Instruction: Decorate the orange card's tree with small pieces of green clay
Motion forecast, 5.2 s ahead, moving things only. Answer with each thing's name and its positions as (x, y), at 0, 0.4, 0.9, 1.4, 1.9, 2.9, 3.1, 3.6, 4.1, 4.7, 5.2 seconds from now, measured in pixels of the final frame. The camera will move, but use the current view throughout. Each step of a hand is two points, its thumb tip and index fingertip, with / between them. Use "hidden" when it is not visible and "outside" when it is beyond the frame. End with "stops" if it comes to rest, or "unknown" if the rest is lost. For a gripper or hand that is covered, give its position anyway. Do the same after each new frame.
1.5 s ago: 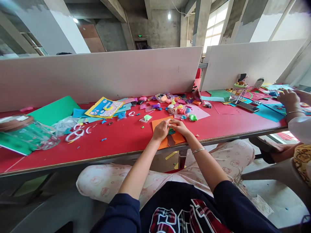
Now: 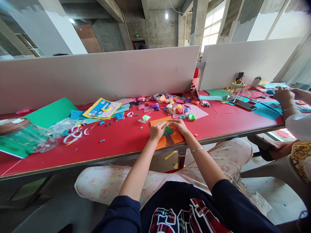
right hand: (169, 123)/(167, 122) (169, 122)/(168, 124) (169, 122)/(169, 125) (169, 123)/(169, 125) (169, 123)/(169, 126) (169, 123)/(170, 126) (169, 123)/(170, 126) (169, 123)/(170, 127) (168, 123)/(171, 127) (167, 126)/(167, 127) (167, 123)/(168, 127)

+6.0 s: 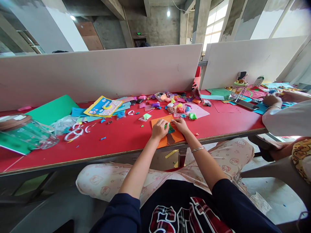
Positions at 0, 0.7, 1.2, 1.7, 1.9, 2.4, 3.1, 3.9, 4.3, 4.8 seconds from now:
left hand: (167, 123)/(168, 124) (167, 121)/(167, 123) (166, 122)/(168, 123) (167, 122)/(167, 122) (167, 122)/(167, 123) (166, 122)/(166, 124) (166, 122)/(167, 122) (165, 122)/(167, 122) (161, 126)/(162, 125) (160, 140)/(161, 141)

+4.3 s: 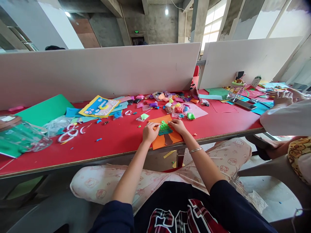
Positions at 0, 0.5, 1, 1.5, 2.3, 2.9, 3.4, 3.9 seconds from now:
left hand: (159, 126)/(160, 125) (157, 141)/(159, 141) (158, 147)/(159, 142) (157, 144)/(159, 140) (159, 145)/(159, 140) (157, 137)/(157, 132) (165, 122)/(165, 123) (157, 122)/(159, 121)

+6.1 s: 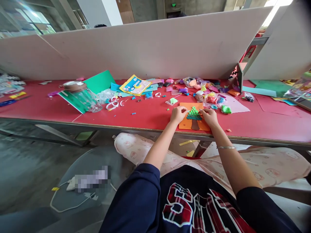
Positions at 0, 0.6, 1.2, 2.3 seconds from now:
left hand: (187, 110)/(187, 111) (186, 110)/(187, 110) (186, 112)/(187, 111) (178, 126)/(182, 121)

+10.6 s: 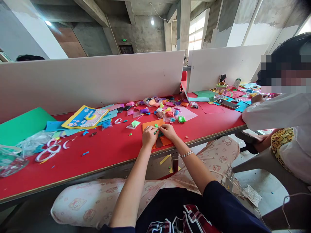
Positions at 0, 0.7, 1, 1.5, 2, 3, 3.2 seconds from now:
left hand: (159, 128)/(159, 129) (158, 128)/(159, 128) (158, 128)/(159, 130) (157, 128)/(158, 128) (155, 126)/(156, 129) stops

